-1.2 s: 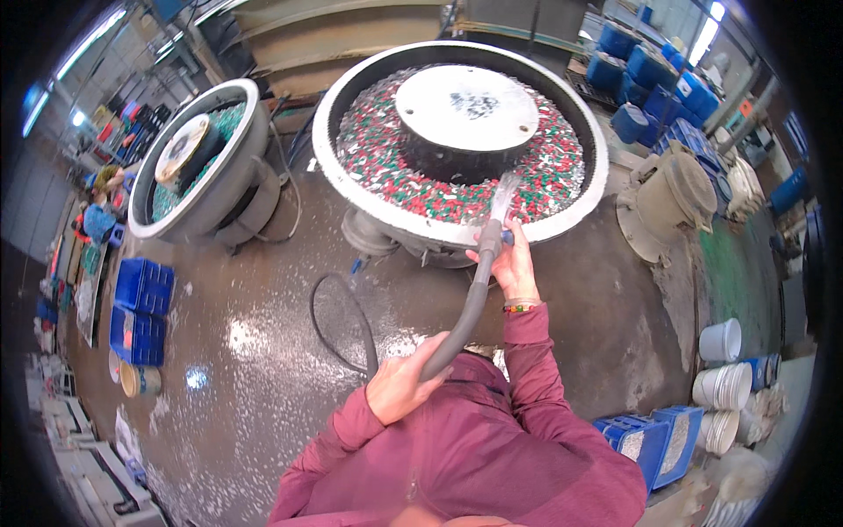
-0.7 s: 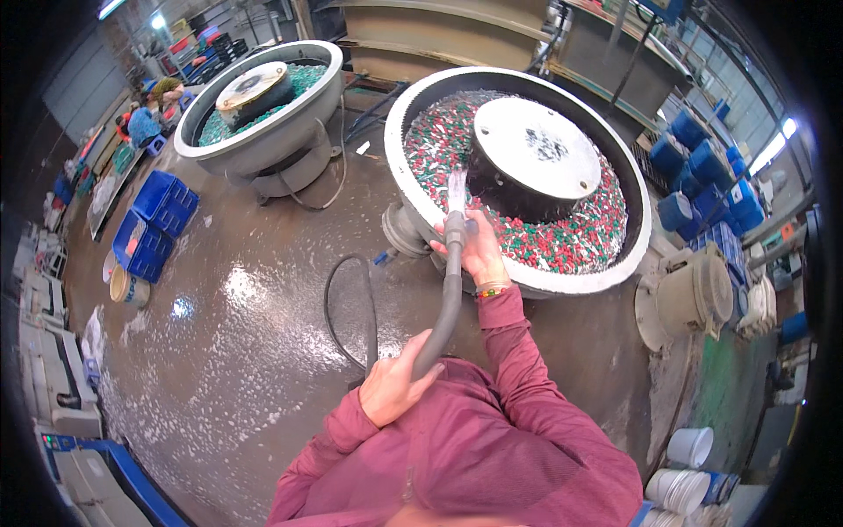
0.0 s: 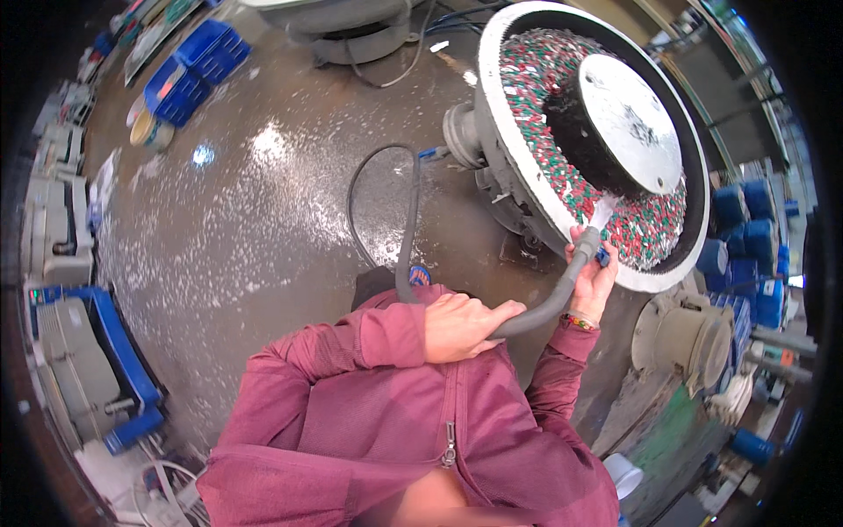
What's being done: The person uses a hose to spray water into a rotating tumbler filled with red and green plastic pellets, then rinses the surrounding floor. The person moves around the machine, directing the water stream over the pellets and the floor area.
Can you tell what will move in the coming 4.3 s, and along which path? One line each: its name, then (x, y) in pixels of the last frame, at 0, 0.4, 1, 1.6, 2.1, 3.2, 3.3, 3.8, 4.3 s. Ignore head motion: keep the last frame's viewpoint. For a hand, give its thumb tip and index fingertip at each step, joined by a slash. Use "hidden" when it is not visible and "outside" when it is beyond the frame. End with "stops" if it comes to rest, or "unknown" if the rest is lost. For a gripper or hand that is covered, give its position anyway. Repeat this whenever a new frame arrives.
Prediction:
grey hose with blue valve: (540, 315) (512, 278) (532, 269) (535, 308) (505, 275) (514, 240) (473, 210) (151, 442) (141, 486)
left hand: (490, 342)/(516, 305) (474, 315)/(482, 280) (491, 311)/(502, 278) (489, 337)/(509, 310) (472, 317)/(479, 286) (486, 293)/(475, 246) (448, 277)/(430, 236) (145, 437)/(146, 430) outside
right hand: (607, 239)/(591, 227) (565, 171)/(547, 162) (606, 185)/(592, 172) (610, 258)/(602, 242) (568, 181)/(555, 171) (529, 142)/(530, 141) (474, 115)/(477, 114) (190, 379)/(175, 345) (195, 412)/(169, 399)

